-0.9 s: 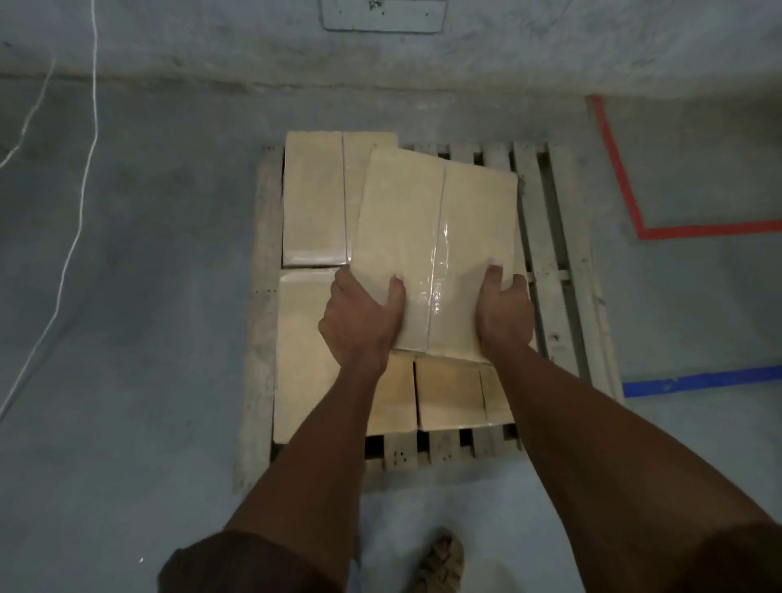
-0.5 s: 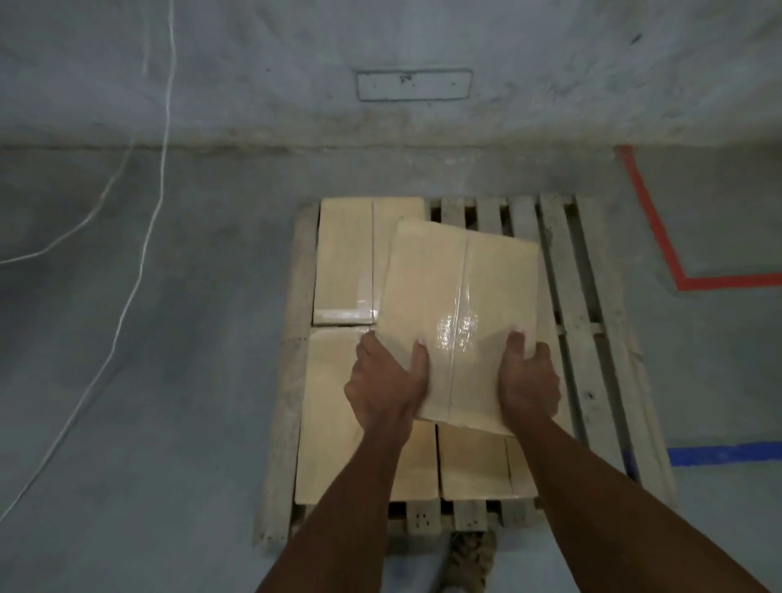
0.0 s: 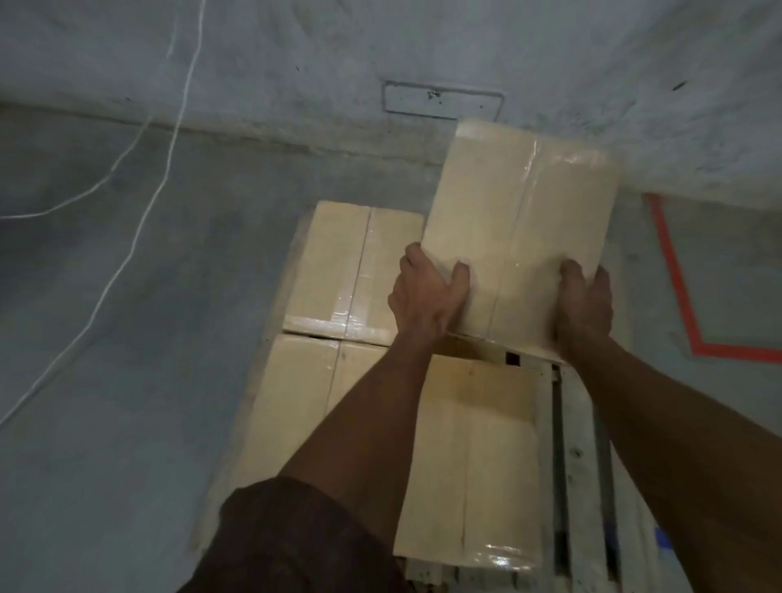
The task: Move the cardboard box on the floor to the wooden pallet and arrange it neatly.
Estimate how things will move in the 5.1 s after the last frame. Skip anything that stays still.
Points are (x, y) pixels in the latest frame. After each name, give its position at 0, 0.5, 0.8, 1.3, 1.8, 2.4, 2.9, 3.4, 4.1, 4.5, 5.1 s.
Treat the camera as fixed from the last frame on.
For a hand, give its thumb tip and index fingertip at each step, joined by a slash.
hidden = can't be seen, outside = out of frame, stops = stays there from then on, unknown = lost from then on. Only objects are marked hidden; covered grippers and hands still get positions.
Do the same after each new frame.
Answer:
taped cardboard box: (516, 238) (532, 262) (479, 290) stops
left hand: (462, 261)/(422, 251) (486, 270)/(457, 259) (449, 310)/(425, 306) (451, 338)/(433, 306) (379, 350)/(380, 320) (390, 352)/(373, 323) (366, 335)/(320, 305) (370, 363)/(328, 311) (390, 379)/(382, 340) (401, 348)/(403, 318) (401, 347)/(405, 316)
right hand: (572, 260)/(584, 263) (570, 276)/(578, 280) (505, 321)/(525, 298) (504, 334)/(532, 313) (429, 357)/(455, 330) (447, 366)/(485, 363) (464, 355)/(535, 360) (427, 385)/(501, 356) (400, 407)/(428, 361) (412, 352)/(431, 320) (417, 351)/(430, 320)

